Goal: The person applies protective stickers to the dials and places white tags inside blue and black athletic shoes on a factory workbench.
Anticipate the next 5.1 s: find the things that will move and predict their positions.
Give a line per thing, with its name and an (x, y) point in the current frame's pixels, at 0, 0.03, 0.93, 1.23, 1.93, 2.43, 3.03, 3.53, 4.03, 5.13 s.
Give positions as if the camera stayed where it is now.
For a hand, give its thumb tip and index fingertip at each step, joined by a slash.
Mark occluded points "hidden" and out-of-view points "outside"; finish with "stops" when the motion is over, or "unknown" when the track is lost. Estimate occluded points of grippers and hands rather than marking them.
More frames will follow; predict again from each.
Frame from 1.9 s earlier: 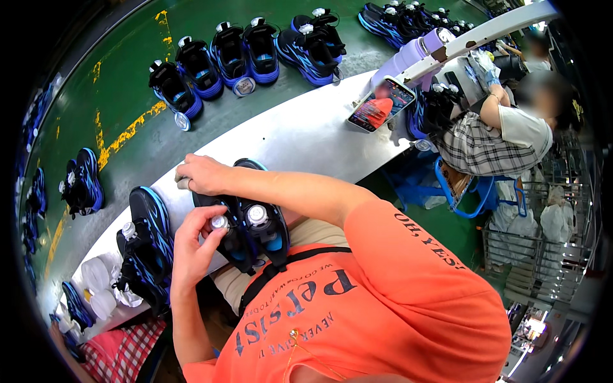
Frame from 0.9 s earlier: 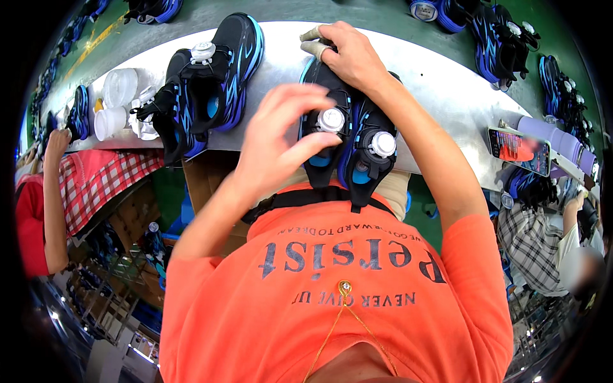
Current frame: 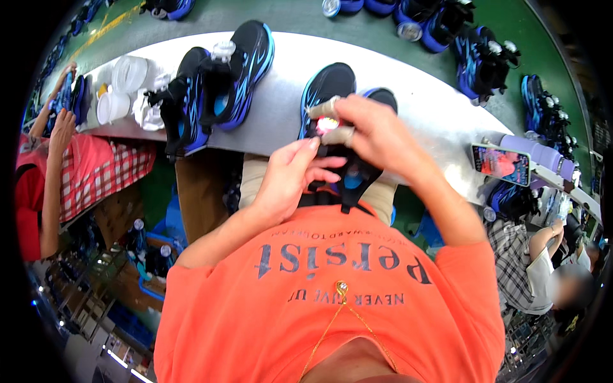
black and blue dial sneaker: (324, 110) (323, 105) outside outside stops
black and blue dial sneaker: (367, 153) (367, 153) outside outside stops
black and blue dial sneaker: hidden hidden outside (375, 17) (333, 84) (333, 84) (333, 84) (333, 84) (333, 84) (320, 107)
black and blue dial sneaker: hidden hidden outside (416, 31) (355, 122) (352, 141) (360, 138) (357, 137) (358, 138) (358, 149)
left hand: (313, 135)/(331, 138) (311, 138)/(330, 142) outside (312, 19)/(303, 7) (310, 124)/(312, 110) (329, 121)/(331, 111) (331, 115)/(332, 109) (346, 150)/(344, 160) (348, 152)/(348, 162) (289, 82)/(287, 81)
right hand: (332, 136)/(320, 114) (329, 136)/(320, 113) (415, 22)/(429, 12) (371, 64)/(382, 52) (385, 118)/(363, 81) (364, 154)/(360, 123) (366, 153)/(355, 130) (365, 144)/(362, 122) (363, 153)/(366, 127) (333, 113)/(314, 93)

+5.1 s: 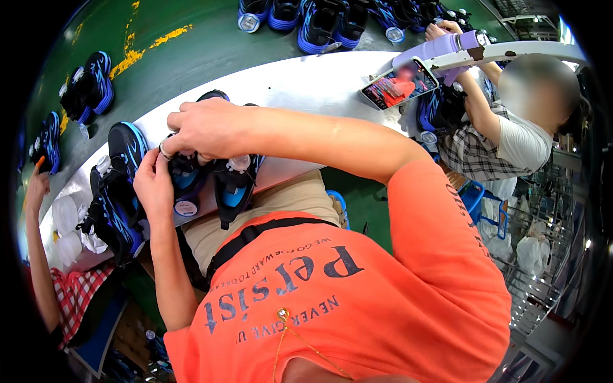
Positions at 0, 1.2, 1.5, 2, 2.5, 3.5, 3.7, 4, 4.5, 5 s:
black and blue dial sneaker: (192, 158) (200, 152) (202, 148) (198, 153) (198, 153) (198, 153) (198, 153) (198, 151) (218, 168) (219, 169)
black and blue dial sneaker: (238, 172) (238, 172) (246, 161) (243, 165) (239, 162) (237, 163) (234, 162) (217, 176) stops
left hand: (160, 154)/(161, 152) (194, 166)/(193, 173) (200, 151)/(202, 137) (238, 181)/(251, 187) (249, 188)/(261, 190) (251, 187)/(262, 188) (252, 187)/(264, 190) (199, 159)/(187, 145) (214, 172)/(207, 140) (212, 164)/(204, 136)
right hand: (200, 157)/(174, 153) (210, 152)/(203, 132) (245, 175)/(239, 156) (245, 176)/(235, 159) (250, 177)/(233, 156) (254, 175)/(238, 157) (250, 173)/(244, 154) (205, 114)/(203, 96) (172, 121)/(169, 110) (174, 122)/(167, 111)

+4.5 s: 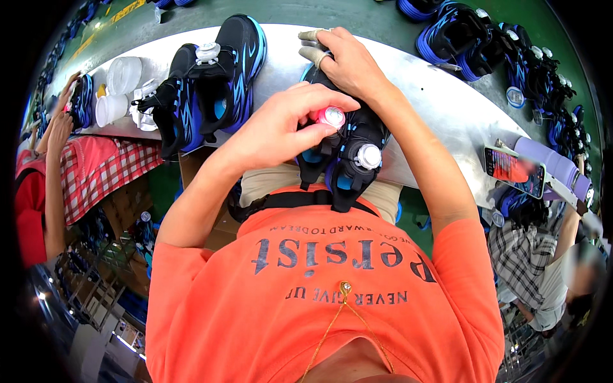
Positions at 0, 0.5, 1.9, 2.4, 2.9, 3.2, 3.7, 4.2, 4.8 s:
black and blue dial sneaker: (323, 124) (323, 125) (324, 105) (298, 110) (269, 60) outside outside stops
black and blue dial sneaker: (358, 153) (358, 153) (358, 153) (358, 153) (314, 98) outside outside stops
black and blue dial sneaker: outside outside outside outside outside outside outside (266, 89) (259, 105)
black and blue dial sneaker: outside outside outside outside outside outside outside (312, 144) (330, 146)
black and blue dial sneaker: (446, 34) (446, 34) (446, 34) (446, 34) (408, 2) (486, 8) stops
black and blue dial sneaker: (481, 54) (481, 54) (481, 54) (481, 54) (442, 10) (512, 29) (519, 40) stops
left hand: (334, 140)/(346, 104) (337, 131)/(345, 97) (315, 131)/(326, 138) (295, 147)/(303, 146) (268, 92)/(275, 52) outside outside (252, 129)/(264, 104) (299, 120)/(303, 109)
right hand: (307, 51)/(306, 38) (309, 54)/(305, 38) (333, 124)/(322, 105) (310, 124)/(322, 97) (410, 39)/(420, 18) (496, 42)/(499, 25) outside (310, 181)/(303, 159) (340, 158)/(323, 134)

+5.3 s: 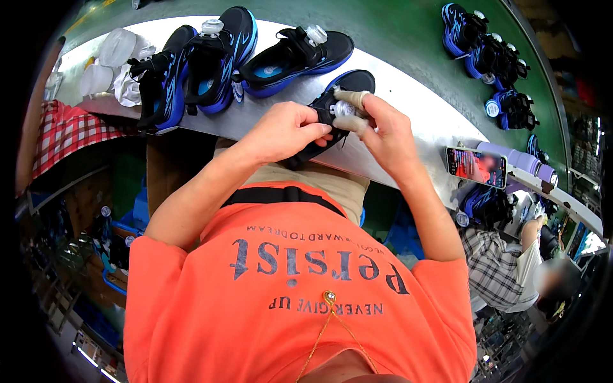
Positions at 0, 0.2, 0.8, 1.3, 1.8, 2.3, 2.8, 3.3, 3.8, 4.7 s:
black and blue dial sneaker: (295, 60) (295, 60) (312, 76) (331, 92) (349, 88) (336, 87) stops
black and blue dial sneaker: (333, 117) (337, 115) (354, 134) (354, 134) (354, 134) (354, 134) (360, 131) (366, 126) stops
left hand: (327, 130)/(323, 139) (328, 132)/(326, 140) (292, 70)/(289, 63) (315, 72)/(310, 71) (338, 105)/(326, 106) (318, 97)/(306, 98) (336, 94)/(340, 93) (356, 142)/(356, 151) (349, 143)/(352, 151) (362, 146)/(356, 161)
right hand: (345, 128)/(342, 98) (348, 124)/(350, 102) (340, 78)/(319, 38) (357, 104)/(344, 80) (360, 94)/(357, 71) (354, 99)/(355, 81) (360, 139)/(362, 120) (366, 139)/(366, 118) (362, 134)/(363, 114) (387, 125)/(378, 113)

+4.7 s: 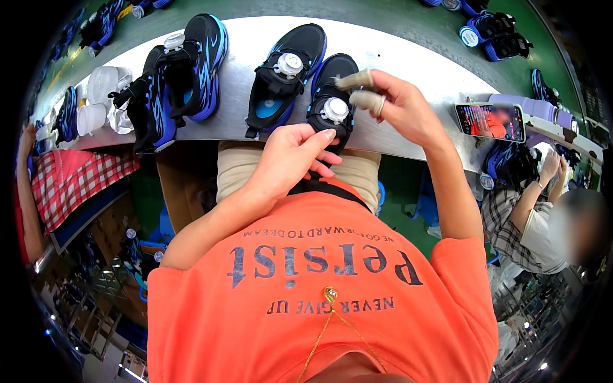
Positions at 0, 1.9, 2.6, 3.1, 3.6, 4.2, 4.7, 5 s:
black and blue dial sneaker: (285, 77) (289, 93) (276, 94) (274, 94) (277, 79) outside outside outside
black and blue dial sneaker: (332, 105) (330, 123) (330, 123) (330, 123) (325, 107) outside outside outside
black and blue dial sneaker: outside outside outside outside outside outside (299, 51) (279, 43)
black and blue dial sneaker: outside outside outside outside outside outside (332, 77) (313, 89)
left hand: (332, 132)/(331, 148) (291, 105)/(299, 80) (286, 104)/(306, 79) (283, 104)/(304, 90) (318, 160)/(313, 147) outside (266, 64)/(274, 45) (267, 105)/(270, 89)
right hand: (356, 101)/(344, 88) (259, 39)/(261, 31) (271, 41)/(264, 31) (274, 44)/(265, 34) (341, 36)/(335, 32) outside (273, 145)/(282, 109) (364, 94)/(348, 57)

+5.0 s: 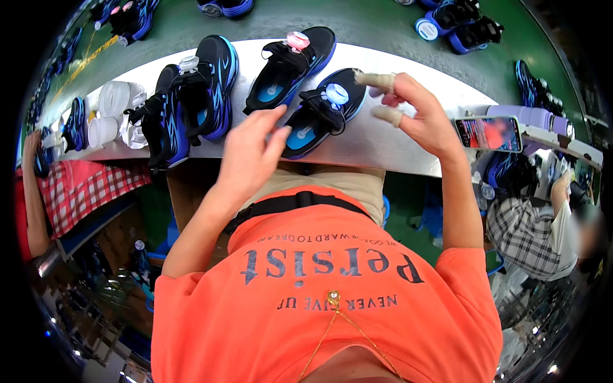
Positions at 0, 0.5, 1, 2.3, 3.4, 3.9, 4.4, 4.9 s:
black and blue dial sneaker: (290, 69) (290, 69) (290, 69) (289, 87) (298, 92) (296, 101) stops
black and blue dial sneaker: (324, 112) (326, 120) (330, 116) (325, 135) (325, 135) (335, 135) (340, 126) (337, 135)
left hand: (280, 126)/(283, 111) (296, 105)/(294, 101) (312, 133)/(304, 137) (272, 91)/(271, 85) (291, 109)/(286, 118) (285, 102)/(271, 99) (322, 150)/(326, 155) (308, 154)/(305, 144)
right hand: (371, 115)/(356, 81) (345, 131)/(324, 109) (342, 130)/(331, 108) (305, 93)/(280, 59) (308, 98)/(310, 83) (354, 151)/(341, 125) (347, 139)/(341, 117) (341, 161)/(328, 143)

